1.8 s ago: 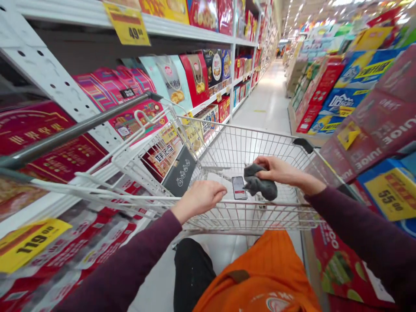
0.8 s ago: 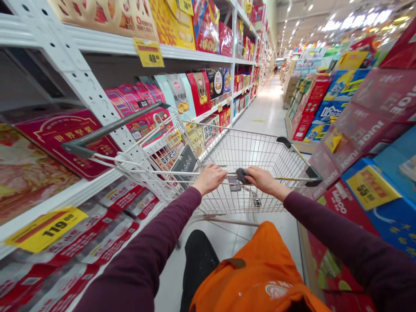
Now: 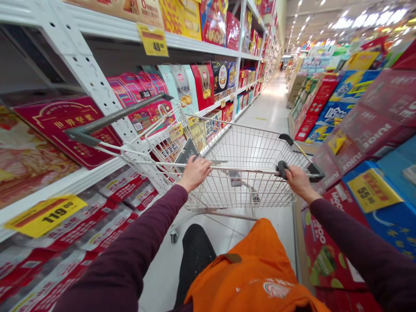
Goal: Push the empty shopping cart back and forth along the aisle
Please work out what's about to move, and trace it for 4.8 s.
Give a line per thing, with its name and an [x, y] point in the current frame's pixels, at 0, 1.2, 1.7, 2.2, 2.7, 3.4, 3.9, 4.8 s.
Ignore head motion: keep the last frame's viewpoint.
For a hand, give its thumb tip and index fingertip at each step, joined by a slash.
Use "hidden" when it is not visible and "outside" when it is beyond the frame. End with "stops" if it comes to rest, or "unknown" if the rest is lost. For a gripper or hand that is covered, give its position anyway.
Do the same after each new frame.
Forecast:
metal wire shopping cart: [228, 165] [237, 161] [235, 162] [234, 162] [235, 162] [235, 164] [234, 162] [234, 166]
dark gray cloth: [282, 169] [257, 166] [256, 164] [261, 166] [243, 164] [249, 164] [250, 170] [212, 166]
left hand: [211, 169]/[213, 167] [214, 163]/[216, 162] [217, 164]/[219, 163] [214, 167]/[220, 162] [215, 168]/[221, 164] [227, 167]/[232, 158] [250, 172]/[247, 167] [208, 168]/[213, 162]
right hand: [285, 170]/[284, 176] [260, 167]/[258, 167] [258, 165]/[257, 165] [265, 169]/[262, 164] [245, 166]/[242, 163] [250, 167]/[249, 168] [260, 172]/[257, 159] [232, 177]/[229, 163]

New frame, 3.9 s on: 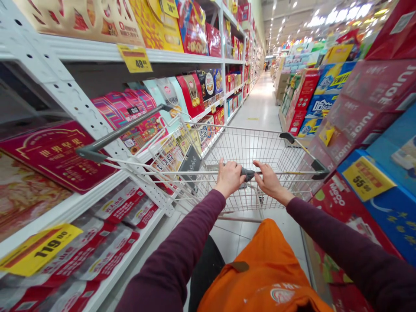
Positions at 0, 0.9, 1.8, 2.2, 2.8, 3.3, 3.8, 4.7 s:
dark gray cloth: [246, 174] [208, 176] [214, 169] [227, 171] [239, 170] [239, 171] [227, 169] [251, 163]
left hand: [247, 177]/[243, 172] [204, 177]/[209, 171] [212, 173]/[210, 160] [223, 172]/[223, 165] [235, 171]/[234, 164] [238, 168]/[237, 166] [225, 174]/[222, 157] [232, 169]/[233, 167]
right hand: [256, 175]/[252, 163] [230, 184]/[225, 170] [239, 181]/[236, 166] [239, 181]/[236, 166] [245, 180]/[243, 165] [242, 172]/[234, 161] [229, 174]/[225, 163] [257, 171]/[248, 163]

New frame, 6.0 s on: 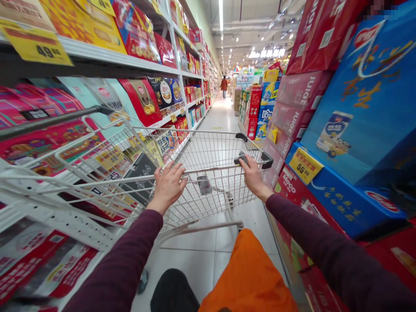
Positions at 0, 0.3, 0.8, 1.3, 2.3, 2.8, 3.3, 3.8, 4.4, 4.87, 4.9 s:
metal wire shopping cart: [191, 173] [190, 172] [189, 174] [188, 174] [184, 175] stops
dark gray cloth: [241, 160] [255, 158] [225, 161] [224, 161] [212, 163] [208, 163] [195, 163] [200, 164] [197, 162] [184, 163] [187, 162]
left hand: [186, 177]/[187, 171] [182, 180]/[187, 170] [178, 184]/[186, 169] [181, 185]/[185, 167] [167, 190]/[167, 171] [164, 191]/[166, 170] [162, 189]/[159, 168] [152, 192]/[145, 173] [145, 196]/[139, 174] [137, 195]/[136, 174] [134, 195]/[134, 174]
right hand: [247, 169]/[238, 160] [260, 167]/[250, 158] [234, 172]/[223, 163] [231, 173]/[221, 162] [219, 171]/[213, 162] [215, 171]/[207, 163] [203, 177]/[191, 165] [208, 173]/[198, 162] [204, 171]/[194, 163] [192, 173]/[181, 165] [194, 172]/[183, 164]

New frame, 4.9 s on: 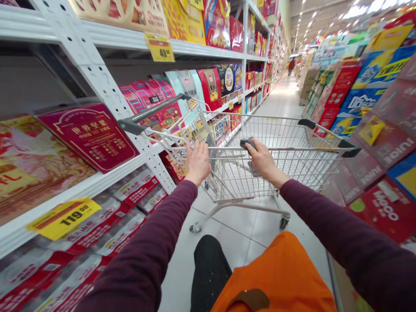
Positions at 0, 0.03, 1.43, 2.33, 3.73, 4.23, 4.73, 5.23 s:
dark gray cloth: [247, 143] [250, 143] [221, 160] [234, 183] [227, 189] [228, 158] [231, 180] [242, 179]
left hand: [209, 161]/[210, 145] [207, 161]/[208, 144] [207, 160]/[211, 145] [233, 176]/[235, 174] [228, 184]/[227, 184] [214, 166]/[219, 155] [216, 166]/[220, 147] [224, 163]/[226, 144]
right hand: [253, 154]/[244, 145] [255, 154]/[246, 144] [224, 167]/[218, 166] [238, 187]/[232, 172] [228, 203]/[224, 184] [232, 163]/[222, 156] [234, 184]/[227, 181] [244, 183]/[237, 179]

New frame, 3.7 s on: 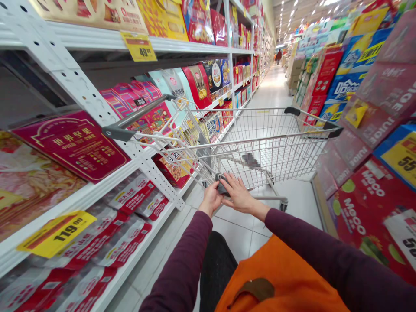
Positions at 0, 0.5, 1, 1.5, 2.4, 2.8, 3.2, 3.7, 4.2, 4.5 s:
metal wire shopping cart: [239, 147] [241, 146] [240, 146] [242, 144] [246, 144] [247, 144] [248, 144] [250, 144] stops
dark gray cloth: [222, 185] [220, 155] [227, 176] [237, 174] [250, 168] [256, 156] [260, 163] [271, 167] [280, 151] [277, 165]
left hand: [223, 181]/[222, 181] [207, 165]/[211, 153] [209, 164]/[211, 145] [217, 160]/[217, 141] [229, 157]/[231, 139] [238, 156]/[241, 139] [239, 156]/[242, 139] [246, 157]/[248, 139] [253, 156]/[256, 138] [252, 155]/[254, 138]
right hand: [225, 200]/[219, 181] [225, 159]/[214, 153] [230, 180]/[223, 178] [240, 178]/[232, 175] [255, 172]/[247, 167] [261, 163]/[253, 154] [268, 169]/[259, 161] [276, 175]/[269, 163] [284, 160]/[280, 144] [284, 173]/[277, 161]

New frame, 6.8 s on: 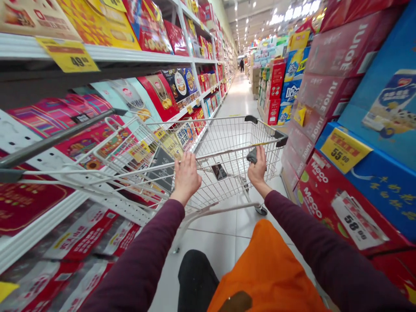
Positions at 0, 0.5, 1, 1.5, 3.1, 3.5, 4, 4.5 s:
metal wire shopping cart: [206, 160] [195, 165] [195, 166] [195, 163] [181, 161] [184, 160] [191, 156] [190, 153]
dark gray cloth: [252, 156] [235, 179] [205, 162] [192, 158] [141, 205] [152, 188] [145, 180] [149, 181]
left hand: [197, 175]/[196, 155] [166, 182]/[162, 165] [180, 183]/[172, 166] [114, 185]/[113, 159] unknown
right hand: [253, 164]/[257, 145] [237, 182]/[232, 172] [208, 166]/[201, 156] [198, 161]/[188, 153] [151, 201]/[128, 201] [163, 194]/[152, 203] [160, 193]/[148, 200] [162, 186]/[147, 188]

